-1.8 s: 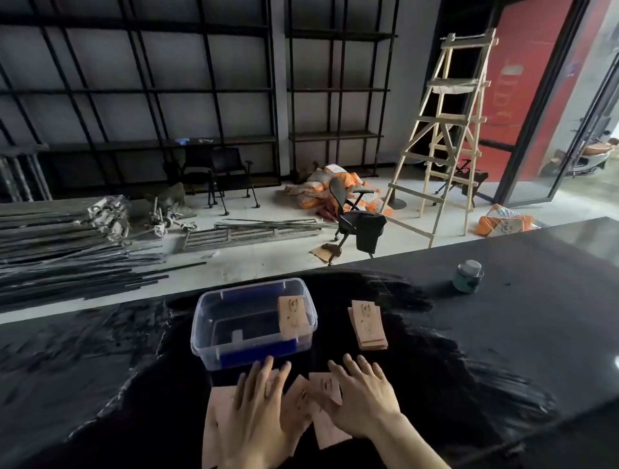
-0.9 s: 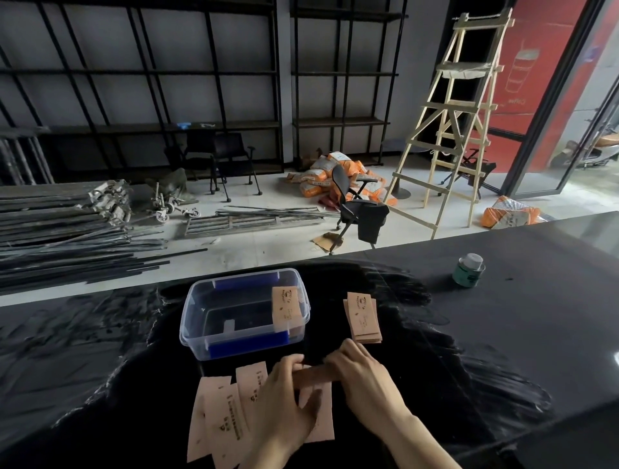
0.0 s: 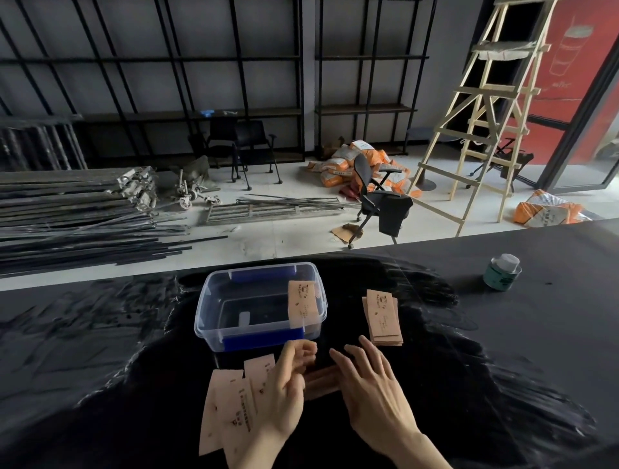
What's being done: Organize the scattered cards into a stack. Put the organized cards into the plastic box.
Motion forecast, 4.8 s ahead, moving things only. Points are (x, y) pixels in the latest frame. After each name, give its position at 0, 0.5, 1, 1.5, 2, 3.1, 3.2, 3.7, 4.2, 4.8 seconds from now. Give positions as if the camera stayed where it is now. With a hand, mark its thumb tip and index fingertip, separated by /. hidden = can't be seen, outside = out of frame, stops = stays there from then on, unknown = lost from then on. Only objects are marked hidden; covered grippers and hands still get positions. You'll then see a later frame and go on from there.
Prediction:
bunch of tan printed cards: (324, 381) (314, 383) (313, 388) (310, 386) (311, 382) (287, 379) (286, 379) (296, 366) (374, 308) (381, 307)
left hand: (293, 376)/(311, 352) (261, 391)/(221, 368) (296, 371)/(301, 347) (269, 365)/(259, 355) (276, 385)/(266, 345) (237, 385)/(234, 349) (245, 370)/(251, 345) (297, 373)/(305, 343) (370, 321)/(360, 311) (383, 311)/(367, 316)
right hand: (343, 390)/(334, 349) (327, 387)/(328, 357) (326, 393)/(328, 360) (324, 395)/(328, 365) (323, 393)/(329, 371) (302, 393)/(302, 360) (302, 393)/(301, 357) (296, 381)/(295, 343) (377, 326)/(384, 312) (390, 308)/(396, 304)

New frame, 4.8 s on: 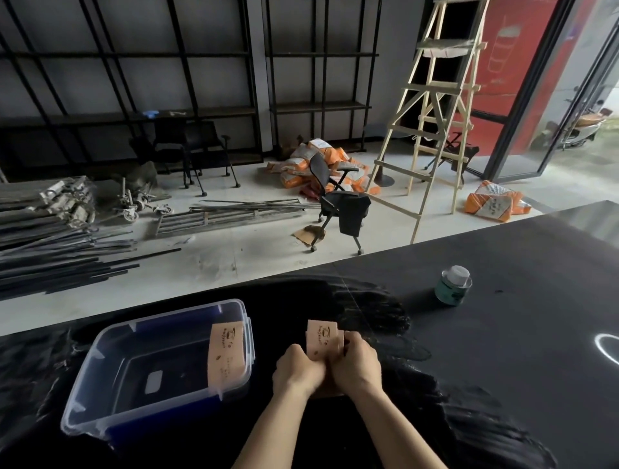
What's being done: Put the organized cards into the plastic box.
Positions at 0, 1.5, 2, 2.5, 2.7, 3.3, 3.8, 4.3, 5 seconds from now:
bunch of tan printed cards: (323, 346) (191, 442) outside outside outside outside outside outside (131, 438)
left hand: (325, 352)/(308, 357) (163, 433)/(179, 431) unknown

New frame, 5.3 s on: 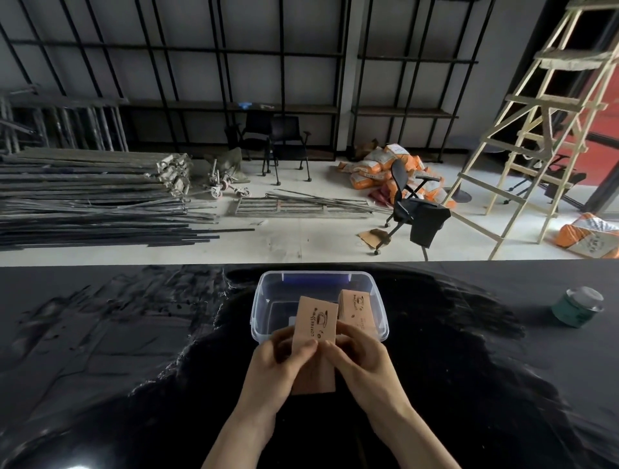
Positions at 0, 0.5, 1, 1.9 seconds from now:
bunch of tan printed cards: (314, 345) (275, 317) (312, 317) (324, 338)
clear plastic box with blue latches: (319, 309) (319, 317) (311, 335) (311, 335)
left hand: (312, 342)/(310, 333) (274, 306)/(270, 306) (314, 305)/(293, 310) (328, 326)/(315, 330)
right hand: (322, 341)/(324, 321) (302, 367)/(308, 327) (399, 324)/(410, 301) (391, 351)/(405, 324)

